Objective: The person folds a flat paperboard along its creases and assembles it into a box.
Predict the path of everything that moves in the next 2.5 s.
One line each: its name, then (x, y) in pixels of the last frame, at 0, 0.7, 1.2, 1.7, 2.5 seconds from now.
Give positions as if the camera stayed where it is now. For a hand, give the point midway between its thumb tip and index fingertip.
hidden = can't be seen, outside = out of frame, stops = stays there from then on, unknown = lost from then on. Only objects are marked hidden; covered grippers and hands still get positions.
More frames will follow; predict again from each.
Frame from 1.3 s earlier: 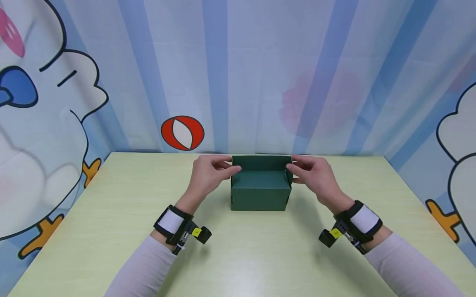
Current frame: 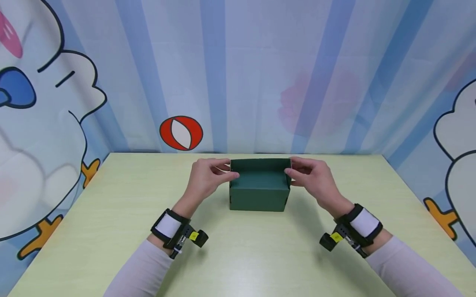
left hand: (235, 166) (234, 164) (233, 162) (233, 167) (232, 178)
right hand: (283, 163) (282, 167) (281, 168) (281, 173) (282, 180)

